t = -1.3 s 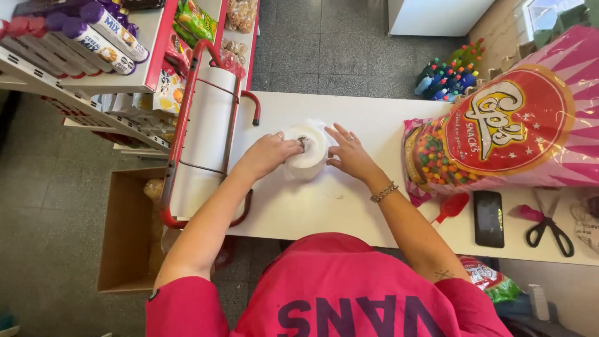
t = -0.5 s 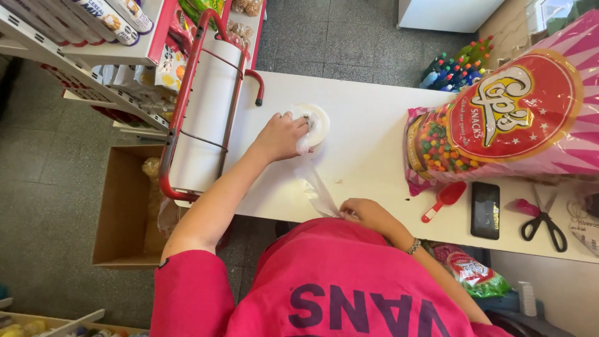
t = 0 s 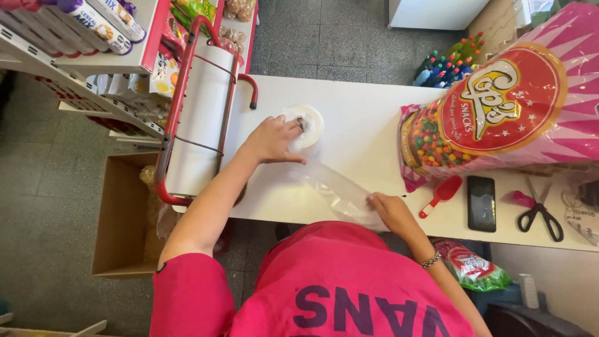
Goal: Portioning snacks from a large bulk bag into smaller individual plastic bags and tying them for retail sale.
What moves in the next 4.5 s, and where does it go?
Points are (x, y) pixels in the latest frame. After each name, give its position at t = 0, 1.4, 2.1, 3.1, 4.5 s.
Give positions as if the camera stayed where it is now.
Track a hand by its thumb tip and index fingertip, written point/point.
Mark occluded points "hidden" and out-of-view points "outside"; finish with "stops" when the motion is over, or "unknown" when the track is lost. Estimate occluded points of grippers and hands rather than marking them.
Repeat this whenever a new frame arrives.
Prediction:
white roll of plastic bags: (301, 128) (295, 129) (293, 141) (278, 138) (276, 140)
small clear plastic bag: (343, 195) (357, 155) stops
small clear plastic bag: hidden hidden (313, 193) (325, 203) (406, 159)
left hand: (308, 162)/(298, 134) (297, 156)/(295, 138) (282, 177)/(289, 153) (268, 155)/(275, 151) (275, 158)/(272, 153)
right hand: (370, 198)/(367, 201) (377, 166)/(392, 155) (334, 199)/(334, 200) (374, 211)/(360, 222) (439, 170)/(439, 158)

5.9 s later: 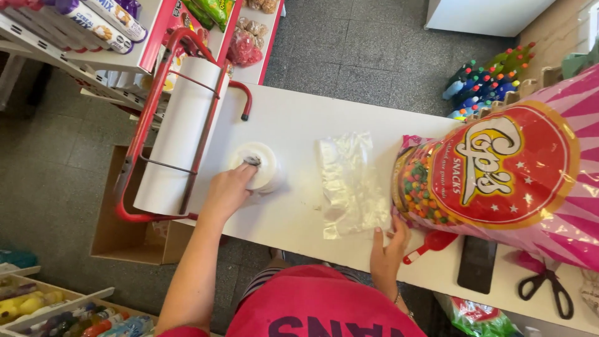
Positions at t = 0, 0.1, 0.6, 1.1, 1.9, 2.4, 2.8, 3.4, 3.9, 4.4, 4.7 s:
white roll of plastic bags: (256, 167) (256, 166) (253, 165) (255, 159) (258, 163) (261, 165) (259, 159) (267, 165) stops
small clear plastic bag: hidden hidden hidden hidden (270, 189) (285, 230) (282, 227) (310, 252) (239, 231) (336, 290) (329, 258)
left hand: (245, 193)/(253, 173) (248, 194)/(253, 174) (251, 192)/(253, 173) (272, 180)/(254, 169) (247, 191)/(259, 170) (242, 193)/(257, 173) (263, 188)/(259, 171) (267, 196)/(266, 176) (258, 199)/(265, 173) (266, 189)/(267, 176) (264, 191)/(266, 177)
right hand: (379, 229)/(395, 216) (379, 233)/(395, 221) (267, 189)/(278, 171) (270, 179)/(276, 176) (268, 202)/(287, 176) (329, 250)/(326, 253) (316, 223)/(312, 228) (352, 288)/(349, 293) (249, 231)/(264, 239) (379, 318)/(377, 329) (385, 268)/(373, 268)

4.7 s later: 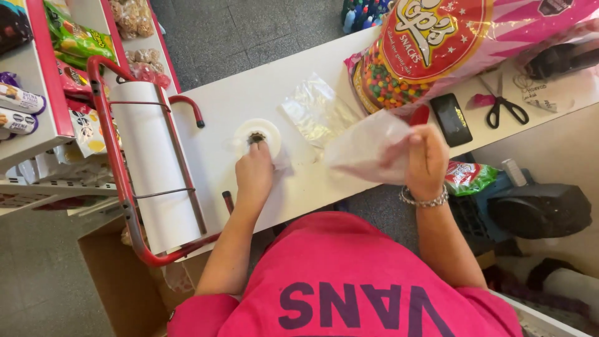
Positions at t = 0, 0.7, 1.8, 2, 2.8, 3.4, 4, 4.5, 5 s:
white roll of plastic bags: (257, 140) (257, 142) (263, 149) (268, 160) (267, 159) (273, 162) (286, 161) (285, 160) (258, 129)
small clear plastic bag: (373, 150) (328, 126) stops
small clear plastic bag: hidden hidden (293, 181) (318, 193) (304, 186) (330, 205) (341, 196) (341, 199) (396, 205)
left hand: (267, 168)/(261, 154) (270, 167)/(263, 153) (274, 182)/(267, 158) (277, 192)/(275, 168) (274, 185)/(270, 171) (287, 185)/(278, 173) (298, 182)/(291, 173) (303, 184)/(291, 171) (272, 153)/(263, 139)
right hand: (414, 134)/(403, 146) (377, 125)/(381, 125) (308, 184)/(313, 183) (356, 196)/(357, 194) (314, 181)/(317, 183) (365, 199)/(372, 205) (381, 208)/(390, 218) (355, 206)/(390, 209) (400, 202)/(411, 206)

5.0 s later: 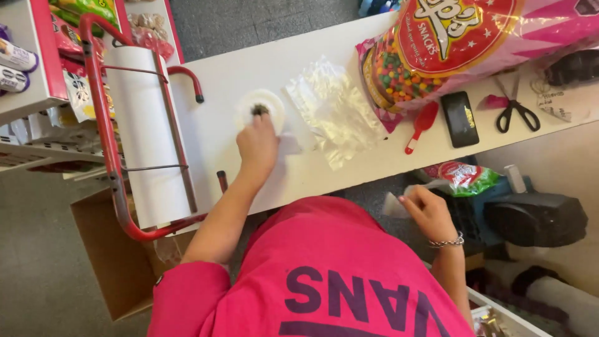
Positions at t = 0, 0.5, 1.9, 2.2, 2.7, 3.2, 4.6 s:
white roll of plastic bags: (260, 113) (207, 64) (208, 69) stops
small clear plastic bag: (335, 110) (335, 110) (330, 106) (323, 99) (255, 154) (243, 145) (243, 145)
small clear plastic bag: (397, 203) (363, 190) (420, 169) (429, 165) (363, 141) (335, 148) (335, 156)
left hand: (274, 140)/(265, 124) (226, 82)/(212, 64) (341, 155)/(351, 132) (334, 122)/(337, 119) (241, 188)/(248, 160) (318, 160)/(315, 163) (315, 188)/(312, 191)
right hand: (401, 201)/(412, 206) (384, 189)/(386, 171) (451, 180)/(448, 173) (459, 172)/(455, 167) (394, 134)/(389, 124) (368, 146)/(378, 97) (357, 176)/(346, 174)

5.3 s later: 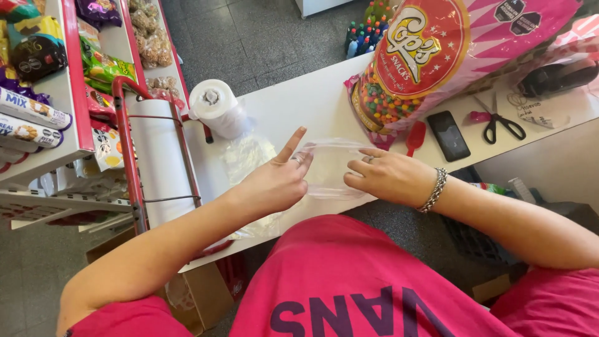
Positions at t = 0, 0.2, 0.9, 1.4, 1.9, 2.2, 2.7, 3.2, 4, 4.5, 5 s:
large pink Cop's snack bag: (432, 47) (432, 47) (432, 47) (430, 40) (457, 61) (475, 112) (466, 136) (416, 174) (404, 184) (413, 180) (408, 174)
small clear plastic bag: (331, 168) (321, 153) (288, 155) (301, 150) (311, 157) (318, 181) (324, 171) (312, 167) (308, 174) stops
left hand: (298, 180)/(295, 180) (295, 166)/(292, 165) (282, 171)/(286, 170) (273, 166)/(287, 166) (294, 169)/(300, 168) (300, 171)/(306, 169) (295, 160)/(298, 153) (297, 145)/(294, 146) (298, 154)/(296, 155) (296, 152)/(295, 155) (294, 151)/(294, 155)
right hand: (363, 178)/(353, 178) (349, 167)/(342, 167) (380, 123)/(434, 108) (389, 100)/(425, 97) (435, 128)/(469, 129) (486, 163)/(524, 163) (490, 206)/(514, 190) (475, 222)/(494, 202) (468, 214)/(489, 186) (478, 206)/(495, 174) (482, 197)/(495, 160)

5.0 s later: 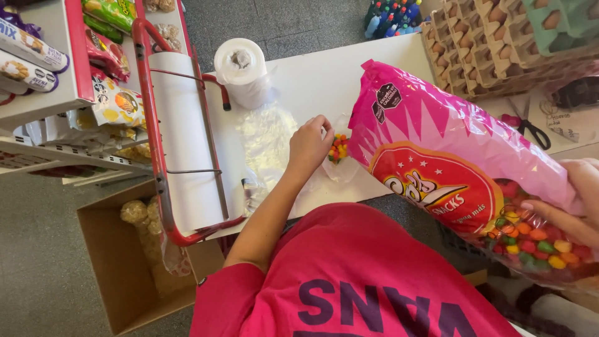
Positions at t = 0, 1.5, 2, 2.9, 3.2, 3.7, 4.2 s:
large pink Cop's snack bag: (454, 173) (445, 174) (446, 174) (562, 86) (501, 38) (505, 46) (505, 46)
small clear plastic bag: (339, 154) (333, 152) (333, 150) (341, 149) (345, 154) (347, 155) (356, 150)
left hand: (329, 131)/(329, 135) (326, 129)/(325, 133) (318, 123)/(319, 127) (326, 125)/(322, 125) (329, 135)/(325, 135) (330, 134)/(328, 133) (324, 120)/(325, 122)
right hand: (530, 208)/(550, 171) (518, 202)/(542, 192) (513, 220)/(539, 219) (506, 150)/(528, 149) (461, 104)/(484, 107) (444, 141)/(460, 128) (381, 136)/(386, 157)

